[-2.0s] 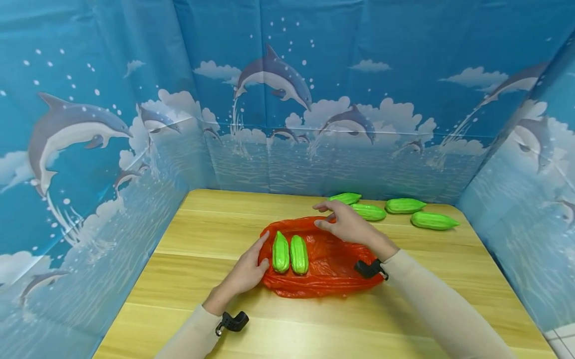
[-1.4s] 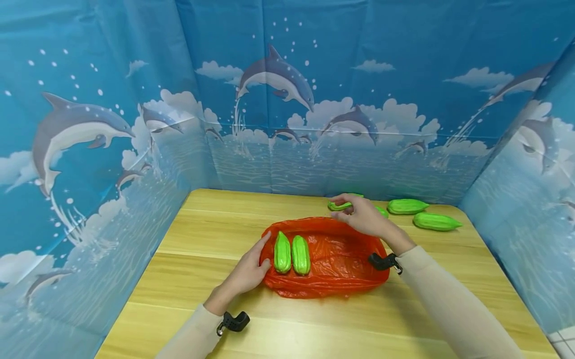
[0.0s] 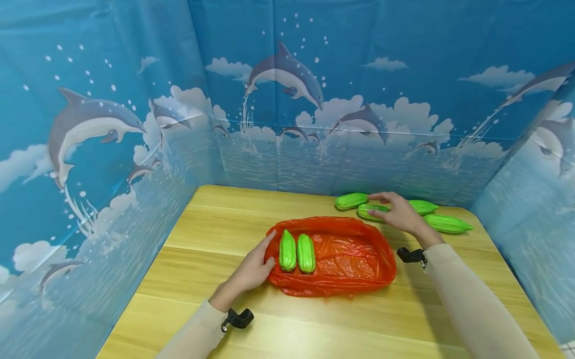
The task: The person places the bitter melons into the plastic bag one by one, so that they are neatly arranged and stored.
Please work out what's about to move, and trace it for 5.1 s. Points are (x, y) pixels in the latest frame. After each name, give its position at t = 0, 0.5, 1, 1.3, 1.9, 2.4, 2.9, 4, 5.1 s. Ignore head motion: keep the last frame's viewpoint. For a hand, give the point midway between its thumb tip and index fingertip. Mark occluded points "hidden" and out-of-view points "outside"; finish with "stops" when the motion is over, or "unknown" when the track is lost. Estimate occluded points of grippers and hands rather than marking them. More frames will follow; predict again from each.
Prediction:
green bitter melon: (376, 212) (376, 212) (376, 212) (376, 213) (376, 213) (379, 211) (383, 210) (389, 207) (387, 201)
right hand: (376, 205) (380, 208) (381, 210) (382, 212) (386, 212) (388, 211) (391, 209) (399, 205) (401, 197)

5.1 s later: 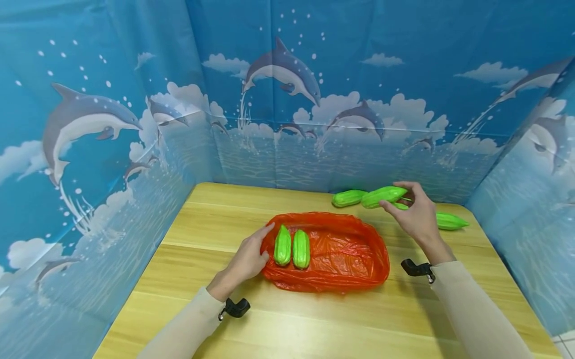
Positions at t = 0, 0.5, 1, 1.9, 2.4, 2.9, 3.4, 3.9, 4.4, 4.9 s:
green bitter melon: (384, 196) (381, 195) (376, 194) (363, 204) (354, 211) (350, 216) (346, 223) (340, 230) (335, 235) (330, 241)
right hand: (397, 193) (398, 186) (393, 188) (377, 195) (368, 201) (363, 205) (356, 211) (349, 218) (343, 221) (336, 225)

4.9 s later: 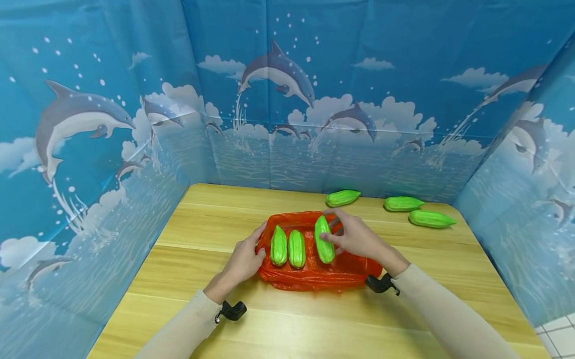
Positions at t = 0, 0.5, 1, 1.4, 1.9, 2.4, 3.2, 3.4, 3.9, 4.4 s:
green bitter melon: (324, 239) (320, 245) (317, 248) stops
right hand: (329, 225) (323, 230) (320, 235) (320, 237) (322, 239) (322, 236) (325, 228) (326, 225) (332, 213) (341, 198)

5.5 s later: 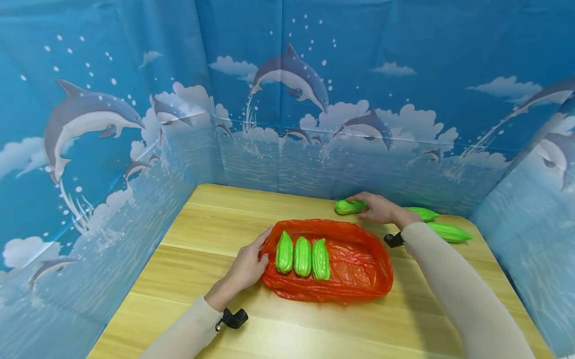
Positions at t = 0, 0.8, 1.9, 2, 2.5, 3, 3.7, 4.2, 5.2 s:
green bitter melon: (352, 206) (367, 215) (379, 223) (379, 224) (380, 229) (381, 231) (385, 230) (387, 229) (385, 225)
right hand: (362, 208) (367, 218) (380, 224) (381, 222) (383, 223) (384, 223) (389, 221) (390, 219) (389, 214)

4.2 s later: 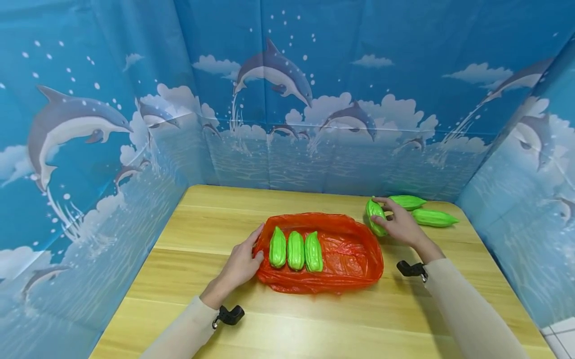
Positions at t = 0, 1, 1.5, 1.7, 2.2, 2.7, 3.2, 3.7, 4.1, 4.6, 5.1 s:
green bitter melon: (376, 217) (375, 213) (373, 213) (372, 213) (370, 216) (366, 219) (361, 224) (350, 233) (342, 239) (336, 242) (333, 245)
right hand: (380, 207) (378, 203) (376, 202) (376, 203) (373, 206) (369, 208) (362, 214) (352, 223) (344, 229) (339, 232) (336, 233)

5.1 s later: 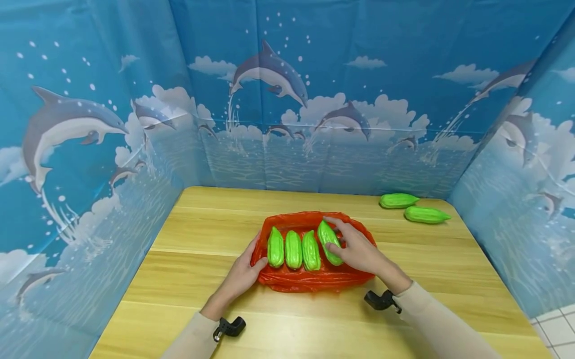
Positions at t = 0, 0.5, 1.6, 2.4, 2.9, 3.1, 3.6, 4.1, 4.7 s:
right hand: (333, 232) (333, 233) (345, 230) (368, 212) (381, 209) (386, 208) (403, 206) (415, 206) (424, 210)

